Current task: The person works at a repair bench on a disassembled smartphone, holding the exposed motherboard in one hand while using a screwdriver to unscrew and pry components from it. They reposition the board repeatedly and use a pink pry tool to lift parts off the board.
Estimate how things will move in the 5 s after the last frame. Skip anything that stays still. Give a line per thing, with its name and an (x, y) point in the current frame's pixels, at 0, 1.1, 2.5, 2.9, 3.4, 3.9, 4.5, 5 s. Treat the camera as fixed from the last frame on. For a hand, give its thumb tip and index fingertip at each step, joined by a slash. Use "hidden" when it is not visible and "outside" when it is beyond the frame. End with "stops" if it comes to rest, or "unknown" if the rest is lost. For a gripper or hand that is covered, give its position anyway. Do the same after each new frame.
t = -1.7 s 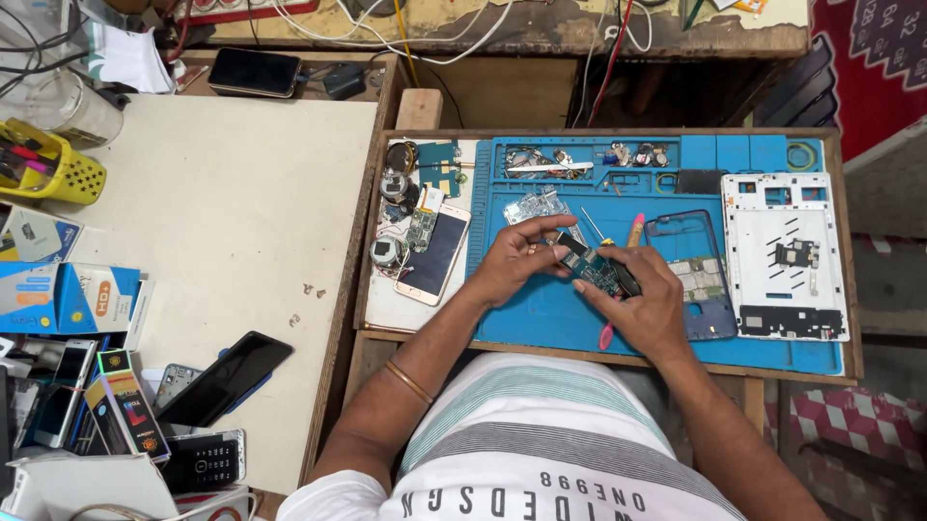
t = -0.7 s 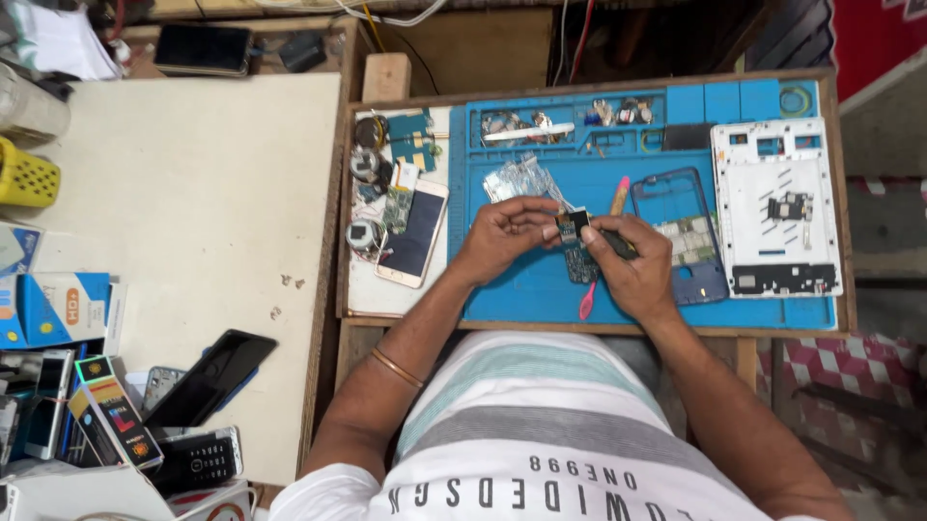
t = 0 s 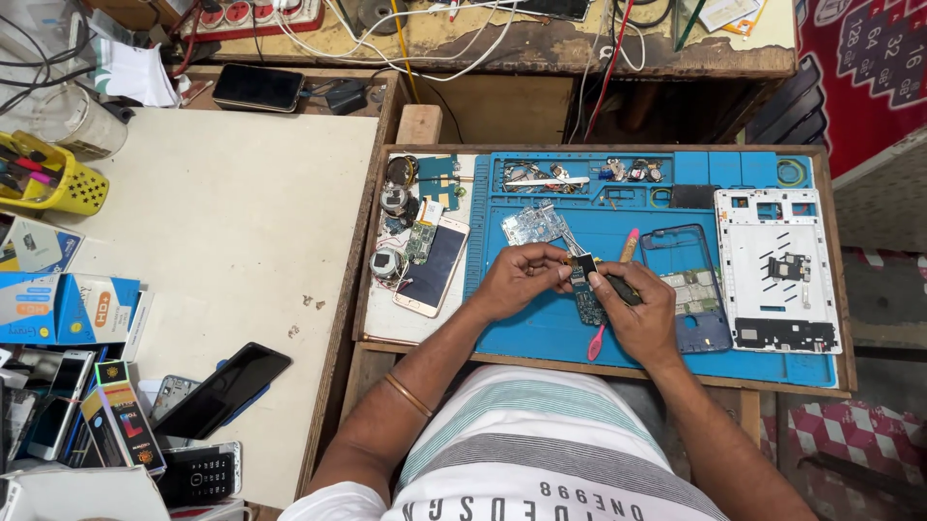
green smartphone motherboard: (587, 289) (587, 289) (557, 236) (550, 216) (575, 241) (586, 260) stops
black and yellow screwdriver: (616, 284) (616, 279) (616, 291) (632, 280) (651, 260) (634, 259) stops
left hand: (564, 271)/(573, 262) (566, 271)/(576, 263) (525, 227)/(530, 227) (513, 219)/(516, 221) (537, 236)/(538, 238) (547, 247)/(550, 246) (548, 248)/(555, 220) (549, 255)/(555, 218)
right hand: (593, 278)/(597, 270) (594, 280)/(599, 269) (603, 293)/(603, 277) (619, 284)/(622, 268) (605, 289)/(632, 253) (591, 295)/(611, 257) (593, 289)/(611, 251) (596, 287)/(612, 248)

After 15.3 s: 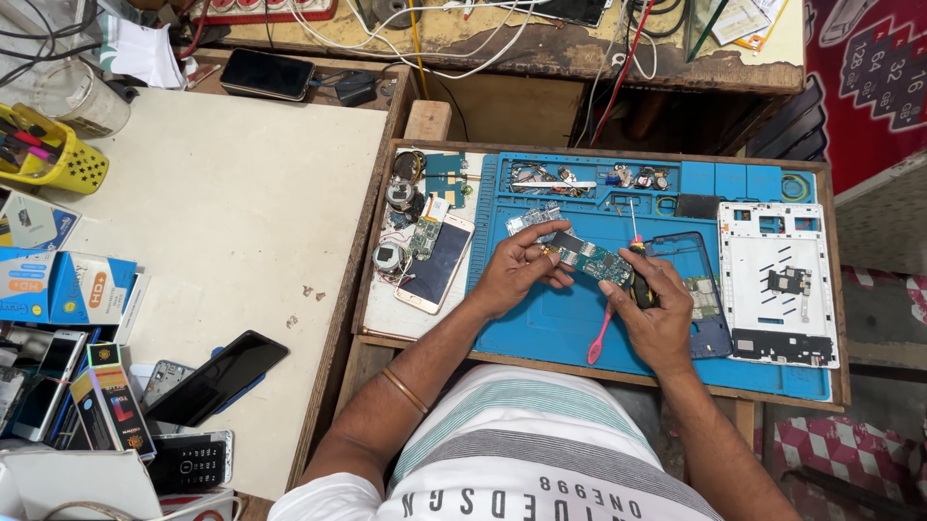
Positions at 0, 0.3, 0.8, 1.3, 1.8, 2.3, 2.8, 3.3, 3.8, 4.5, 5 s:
green smartphone motherboard: (592, 259) (591, 259) (591, 259) (590, 260) (591, 259) (569, 226) stops
black and yellow screwdriver: (639, 262) (639, 262) (639, 262) (638, 263) (639, 262) (634, 278) (605, 295) (606, 299) (607, 294) (631, 291) (631, 280)
left hand: (555, 256)/(566, 224) (555, 256)/(566, 224) (555, 256)/(566, 224) (555, 256)/(565, 224) (556, 257)/(566, 223) (537, 238)/(536, 205) stops
right hand: (603, 288)/(618, 255) (604, 288)/(618, 255) (604, 288)/(618, 255) (603, 288)/(618, 255) (604, 287)/(619, 254) (608, 292)/(624, 256) (589, 307)/(594, 279) (589, 308)/(595, 281) (591, 306)/(596, 279) (617, 302)/(630, 276) (619, 288)/(627, 264)

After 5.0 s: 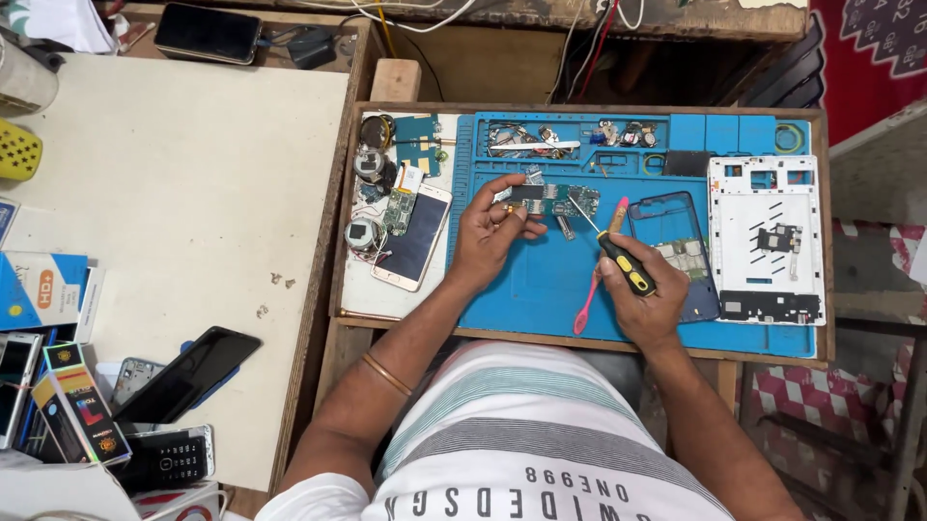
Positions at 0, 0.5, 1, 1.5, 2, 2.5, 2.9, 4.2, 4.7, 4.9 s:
green smartphone motherboard: (555, 200) (559, 205) (546, 187) (553, 195) (550, 191) (568, 222) (573, 227) (565, 229) (572, 263) (575, 265)
black and yellow screwdriver: (616, 253) (610, 256) (630, 251) (629, 253) (633, 257) (623, 237) (623, 236) (613, 249) (611, 256) (610, 258)
left hand: (523, 210)/(523, 178) (528, 214)/(530, 181) (518, 201)/(516, 169) (521, 209)/(520, 173) (518, 201)/(518, 170) (534, 217)/(545, 187) (538, 221)/(550, 186) (535, 215)/(543, 181) (553, 245)/(562, 221) (555, 249)/(564, 228)
right hand: (604, 261)/(612, 236) (597, 261)/(603, 236) (618, 252)/(625, 230) (617, 255)/(626, 234) (624, 257)/(630, 238) (588, 264)/(611, 225) (591, 262)/(609, 226) (585, 268)/(600, 244) (591, 264)/(600, 260) (590, 267)/(601, 267)

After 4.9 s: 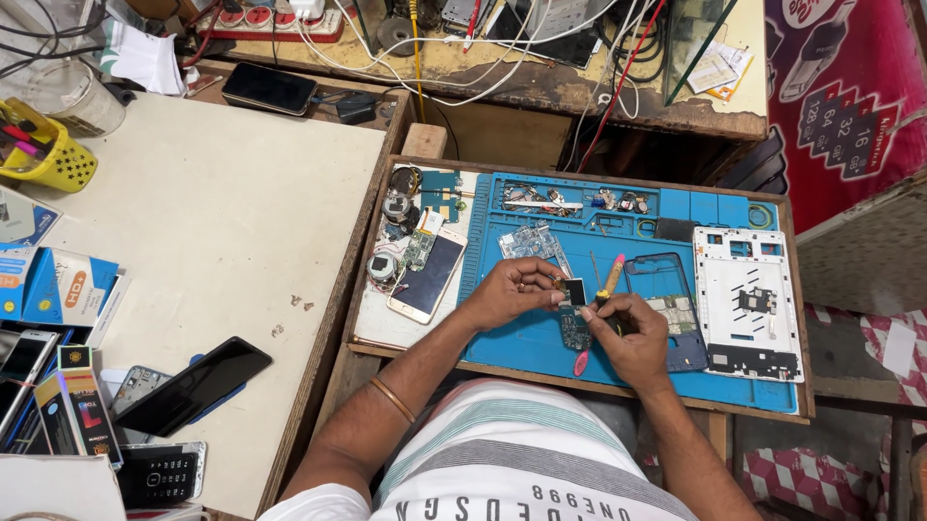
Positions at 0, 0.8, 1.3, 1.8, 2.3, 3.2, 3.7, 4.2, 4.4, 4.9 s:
green smartphone motherboard: (575, 313) (576, 317) (577, 315) (576, 314) (573, 304) (555, 265) (564, 275) stops
black and yellow screwdriver: (607, 308) (607, 307) (609, 305) (609, 305) (615, 304) (632, 296) (639, 321) (619, 316) (617, 319) (613, 323)
left hand: (557, 296)/(565, 279) (558, 296)/(568, 289) (558, 293)/(567, 289) (558, 292)/(567, 290) (554, 282)/(561, 281) (530, 246)/(536, 249) (540, 255)/(545, 259) stops
right hand: (588, 316)/(599, 316) (591, 315)/(602, 315) (592, 313)/(602, 314) (593, 314)/(602, 315) (596, 311)/(607, 313) (605, 307)/(629, 277) (623, 322)/(628, 295) (601, 314)/(609, 291) (600, 315)/(607, 294) (594, 319)/(599, 298)

